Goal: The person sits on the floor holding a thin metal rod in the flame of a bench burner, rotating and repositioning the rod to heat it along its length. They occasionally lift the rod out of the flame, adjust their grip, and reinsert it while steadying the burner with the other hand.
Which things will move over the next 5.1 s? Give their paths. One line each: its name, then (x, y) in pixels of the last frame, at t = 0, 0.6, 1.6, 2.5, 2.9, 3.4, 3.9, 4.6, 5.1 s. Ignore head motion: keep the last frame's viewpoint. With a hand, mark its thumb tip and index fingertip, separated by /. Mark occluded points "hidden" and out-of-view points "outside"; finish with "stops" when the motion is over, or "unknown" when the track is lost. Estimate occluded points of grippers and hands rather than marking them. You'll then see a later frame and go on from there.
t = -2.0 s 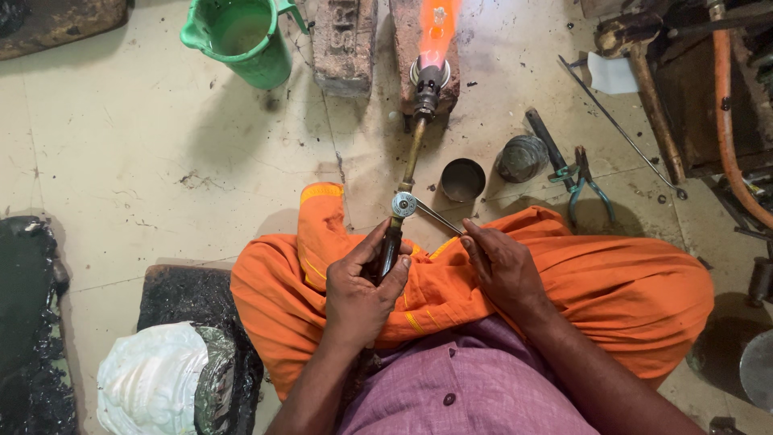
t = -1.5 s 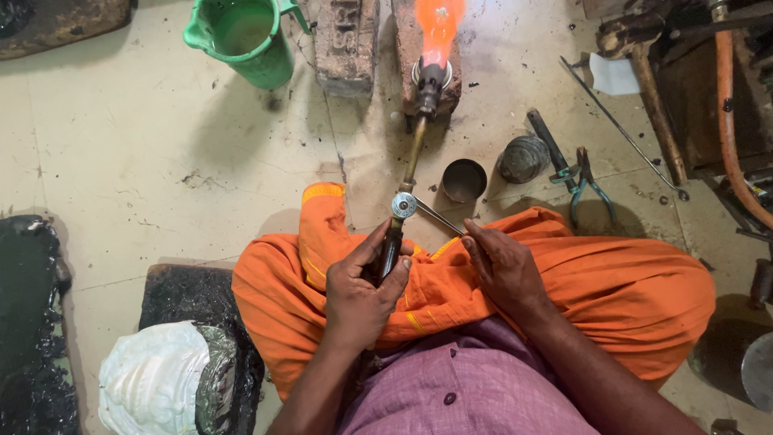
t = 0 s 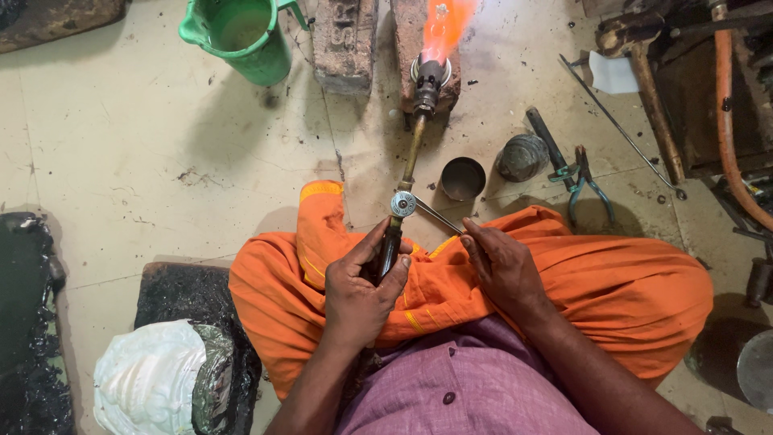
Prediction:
brass gas torch with black handle: (403, 203) (401, 206) (400, 205) (400, 201) (397, 194) (395, 196) (397, 188) (407, 169) (404, 176)
left hand: (404, 261)/(392, 219) (402, 262)/(390, 220) (402, 258)/(389, 224) (401, 257)/(390, 217) (402, 254)/(388, 213) (400, 253)/(387, 215) (402, 245)/(392, 217) (413, 231)/(397, 200) (410, 239)/(390, 206)

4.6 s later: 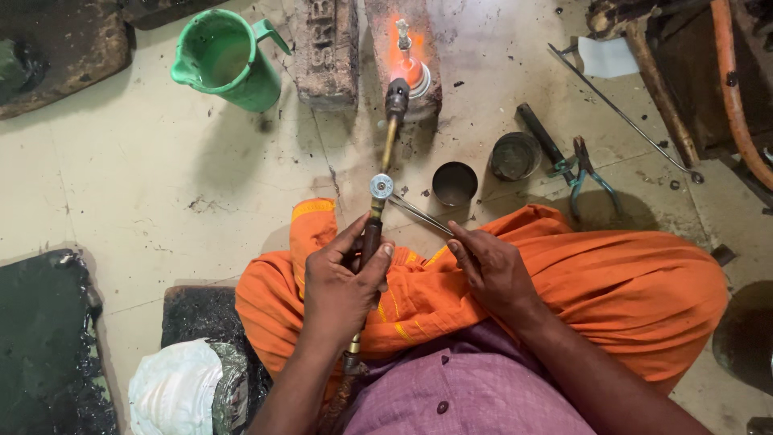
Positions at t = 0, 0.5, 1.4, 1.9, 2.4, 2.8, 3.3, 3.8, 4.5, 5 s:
brass gas torch with black handle: (382, 186) (380, 193) (380, 197) (381, 198) (379, 197) (379, 196) (378, 197) (378, 197) (382, 202) (379, 203)
left hand: (391, 248)/(377, 216) (388, 256)/(372, 222) (388, 259)/(372, 223) stops

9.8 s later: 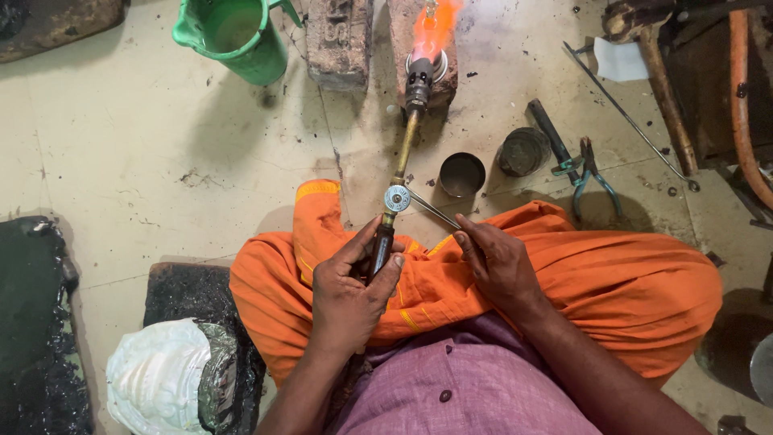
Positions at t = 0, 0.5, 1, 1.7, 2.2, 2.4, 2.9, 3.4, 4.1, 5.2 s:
left hand: (398, 258)/(382, 218) (401, 256)/(385, 216) (398, 258)/(383, 217) (401, 256)/(386, 218) (398, 253)/(386, 215) (398, 252)/(385, 215) (402, 254)/(389, 216) (402, 252)/(403, 224) (404, 256)/(395, 216) (404, 255)/(395, 215)
right hand: (458, 238)/(460, 215) (458, 239)/(458, 216) (457, 238)/(457, 215) (457, 238)/(457, 215) (457, 238)/(457, 216) (458, 240)/(458, 216) (429, 234)/(451, 184) (387, 225)/(383, 185) (396, 221)/(388, 188) (390, 224)/(390, 182)

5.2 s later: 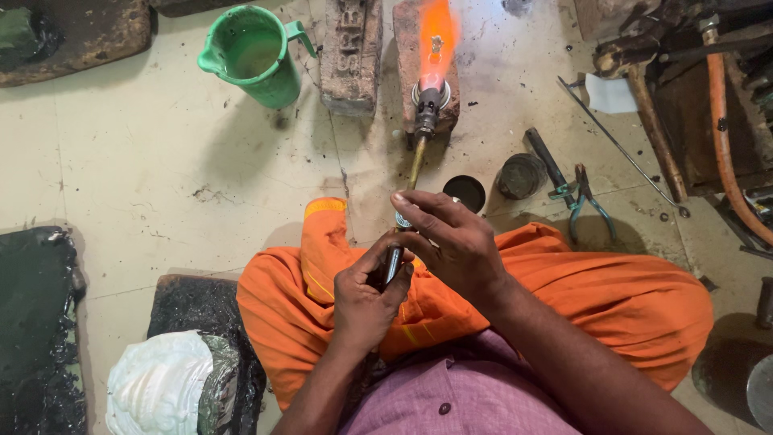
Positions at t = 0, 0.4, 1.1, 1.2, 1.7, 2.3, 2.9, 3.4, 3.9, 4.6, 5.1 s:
brass gas torch with black handle: (405, 217) (408, 215) (405, 217) (406, 218) (406, 217) (407, 219) (399, 232) (403, 231) (408, 222) (401, 213) (399, 210)
long thin metal rod: (617, 144) (617, 144) (617, 144) (617, 144) (617, 144) (617, 144) (617, 144) (607, 129) (622, 110) (572, 131) (562, 127)
left hand: (407, 269)/(400, 231) (410, 269)/(396, 232) (408, 269)/(396, 233) (408, 271)/(394, 235) (408, 269)/(394, 232) (409, 270)/(394, 235) (401, 286)/(389, 247) (405, 284)/(393, 244) (406, 276)/(394, 235) (401, 268)/(389, 232) (400, 265)/(392, 229)
right hand: (396, 239)/(398, 198) (426, 244)/(444, 198) (454, 247)/(466, 211) (454, 247)/(466, 211) (453, 246)/(465, 210) (455, 246)/(467, 211) (584, 169)/(587, 169) (630, 136)/(632, 147) (637, 141)/(637, 131) (604, 162)/(605, 153) (592, 152)/(590, 144)

